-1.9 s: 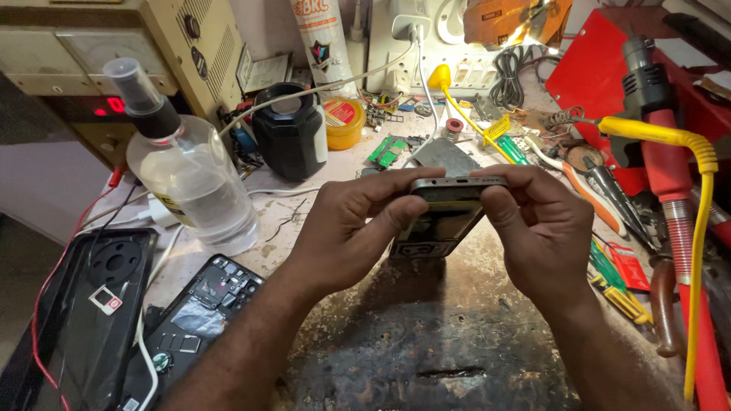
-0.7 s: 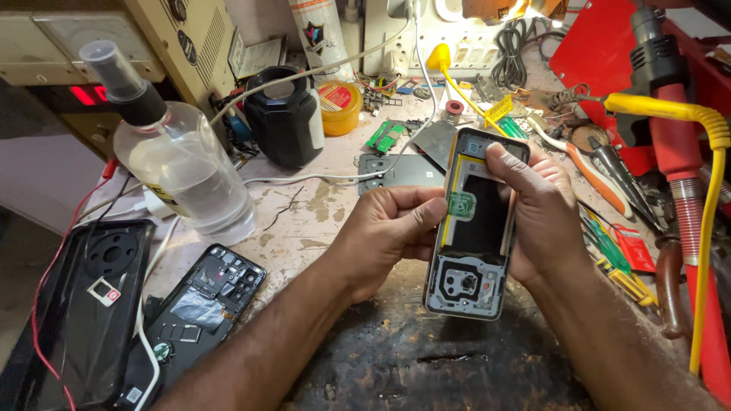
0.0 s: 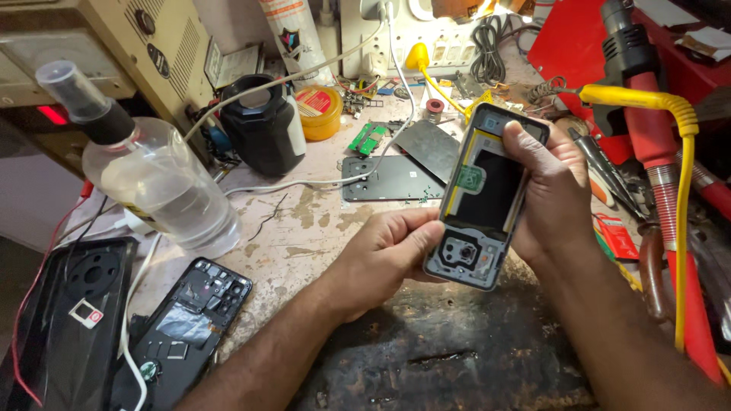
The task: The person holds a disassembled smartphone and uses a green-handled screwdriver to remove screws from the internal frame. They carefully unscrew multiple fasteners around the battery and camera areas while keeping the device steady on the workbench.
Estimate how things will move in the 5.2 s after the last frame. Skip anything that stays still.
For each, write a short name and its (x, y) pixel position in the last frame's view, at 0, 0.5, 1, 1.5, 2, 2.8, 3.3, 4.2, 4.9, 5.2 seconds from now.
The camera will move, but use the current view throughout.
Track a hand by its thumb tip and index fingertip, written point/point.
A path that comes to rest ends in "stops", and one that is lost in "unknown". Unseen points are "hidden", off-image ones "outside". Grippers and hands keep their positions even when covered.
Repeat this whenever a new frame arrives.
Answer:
smartphone with exposed battery: (487, 196) (508, 180) (436, 166) (447, 163) (428, 152) (416, 192) (430, 193) (427, 178) (419, 195) (427, 202)
left hand: (437, 230)/(461, 233) (445, 241)/(463, 218) (374, 189)/(358, 138) (383, 195)/(383, 162) (370, 173)/(376, 144) (403, 209)/(412, 184) (435, 238)/(429, 183) (402, 216)/(398, 173) (418, 215)/(411, 186) (429, 224)/(416, 203)
right hand: (512, 127)/(502, 130) (546, 112)/(539, 110) (477, 170)/(479, 149) (482, 162)/(493, 140) (478, 159)/(477, 142) (463, 208)/(463, 191) (466, 206)/(462, 181) (477, 180)/(471, 168) (462, 188)/(463, 170) (456, 218)/(465, 190)

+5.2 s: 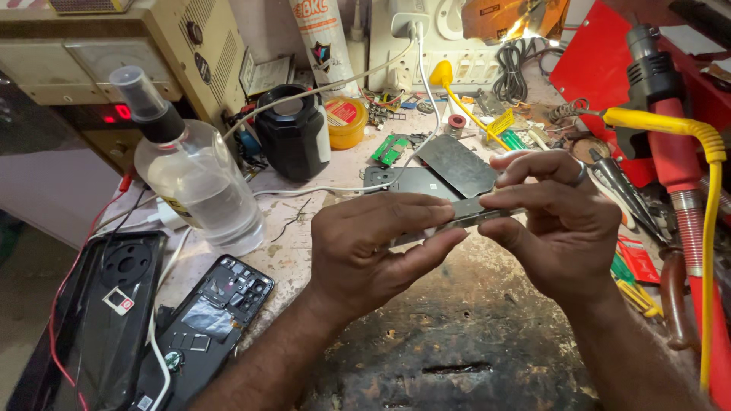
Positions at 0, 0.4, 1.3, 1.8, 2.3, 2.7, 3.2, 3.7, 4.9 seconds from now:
smartphone with exposed battery: (457, 215) (463, 201) (460, 192) (477, 170) (488, 152) (473, 176) (445, 191) (430, 165) (436, 263)
left hand: (459, 236)/(447, 214) (440, 226)/(448, 174) (422, 212)/(441, 188) (409, 216)/(454, 177) (443, 219)/(434, 192) (427, 206)/(417, 177) (424, 207)/(420, 180) (407, 193)/(402, 165) (390, 175)/(388, 162)
right hand: (484, 232)/(494, 206) (517, 207)/(524, 188) (475, 235)/(498, 166) (499, 185)/(483, 146) (494, 188)/(500, 134) (477, 200)/(483, 144) (455, 224)/(446, 185) (447, 233)/(434, 184) (451, 311)/(459, 222)

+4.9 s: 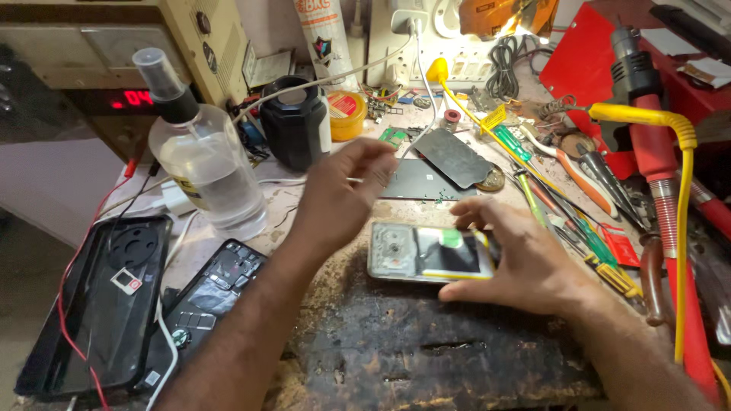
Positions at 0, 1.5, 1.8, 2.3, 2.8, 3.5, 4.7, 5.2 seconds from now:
smartphone with exposed battery: (434, 253) (411, 252) stops
green-handled precision screwdriver: (530, 199) (487, 178) (475, 191) (474, 221) (469, 233) (466, 236) (504, 205) (490, 211)
left hand: (393, 164)/(391, 153) (427, 287)/(438, 232) (438, 292)/(444, 235) (434, 291)/(429, 230) (433, 290)/(432, 220) (434, 290)/(430, 219) (441, 292)/(446, 232) (437, 288)/(448, 239)
right hand: (450, 295)/(457, 211) (483, 188)/(477, 179) (459, 207)/(460, 198) (462, 240)/(460, 237) (456, 252)/(453, 247) (456, 252)/(457, 245) (502, 213)/(544, 154) (490, 222)/(523, 183)

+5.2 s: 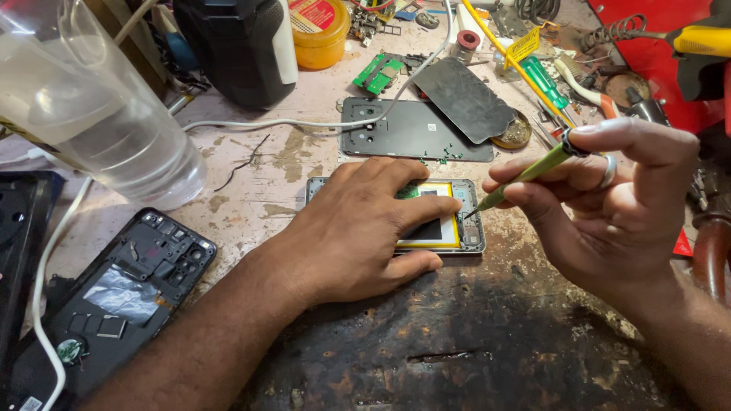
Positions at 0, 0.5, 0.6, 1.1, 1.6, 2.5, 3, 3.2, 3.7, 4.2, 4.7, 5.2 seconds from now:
green-handled precision screwdriver: (524, 177) (522, 177) (522, 178) (513, 184) (499, 174) (495, 179) (492, 184) (493, 180) (488, 172) (453, 139) (459, 137) (477, 176)
left hand: (435, 269)/(453, 207) (435, 269)/(457, 206) (436, 269)/(458, 205) (434, 266)/(455, 205) (436, 266)/(443, 174) (432, 269)/(444, 202) (431, 270)/(449, 202) (432, 266)/(449, 201) (433, 269)/(450, 203) (428, 279)/(436, 186) (424, 283)/(415, 215) (426, 282)/(415, 214)
right hand: (517, 190)/(582, 138) (518, 190)/(583, 142) (516, 188)/(584, 141) (514, 201)/(564, 159) (493, 191)/(541, 138) (489, 198)/(540, 147) (479, 213)/(532, 164) (480, 210)/(537, 158) (474, 206)/(527, 135) (432, 166)/(434, 152) (443, 159)/(448, 155) (461, 196)/(460, 187)

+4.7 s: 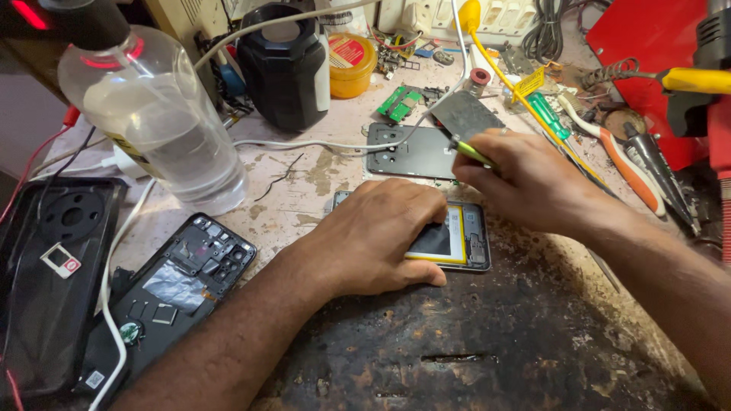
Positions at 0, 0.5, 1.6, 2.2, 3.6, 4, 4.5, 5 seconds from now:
green-handled precision screwdriver: (474, 154) (490, 190) (541, 163) (533, 155) (521, 159) (517, 162) (516, 162) (503, 165)
right hand: (458, 174)/(463, 170) (475, 209)/(474, 200) (525, 148)/(497, 151) (501, 183)/(604, 97) (490, 189)/(567, 119) (488, 193)/(565, 120) (486, 193)/(564, 121) (479, 193)/(525, 124)

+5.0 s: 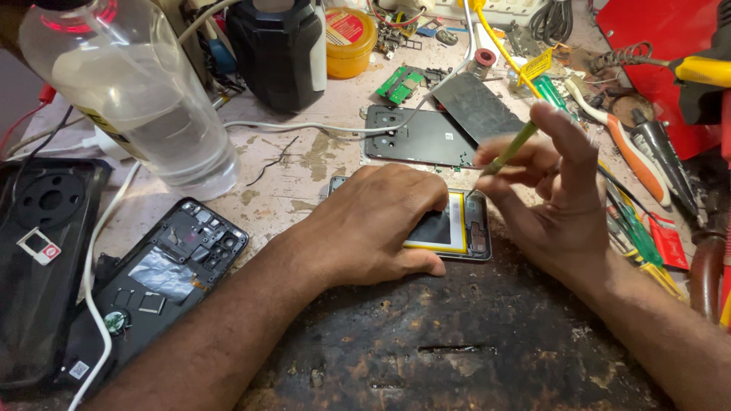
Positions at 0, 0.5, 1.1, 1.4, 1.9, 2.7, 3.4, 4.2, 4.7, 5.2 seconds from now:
green-handled precision screwdriver: (507, 154) (505, 155) (500, 143) (504, 153) (513, 153) (503, 154) (502, 154) (540, 112) (519, 122) (522, 124)
left hand: (441, 281)/(432, 212) (440, 279)/(432, 214) (443, 278)/(435, 213) (439, 277)/(465, 210) (447, 273)/(467, 217) (449, 270)/(465, 218) (449, 270)/(468, 216) (449, 274)/(469, 218) (446, 272)/(464, 220) (458, 283)/(450, 214)
right hand: (481, 183)/(533, 110) (498, 159)/(550, 117) (490, 172)/(527, 116) (484, 176)/(532, 118) (479, 169)/(561, 112) (487, 179)/(533, 125) (485, 177)/(538, 127) (506, 138)/(588, 78) (489, 145)/(556, 87) (498, 144)/(569, 85)

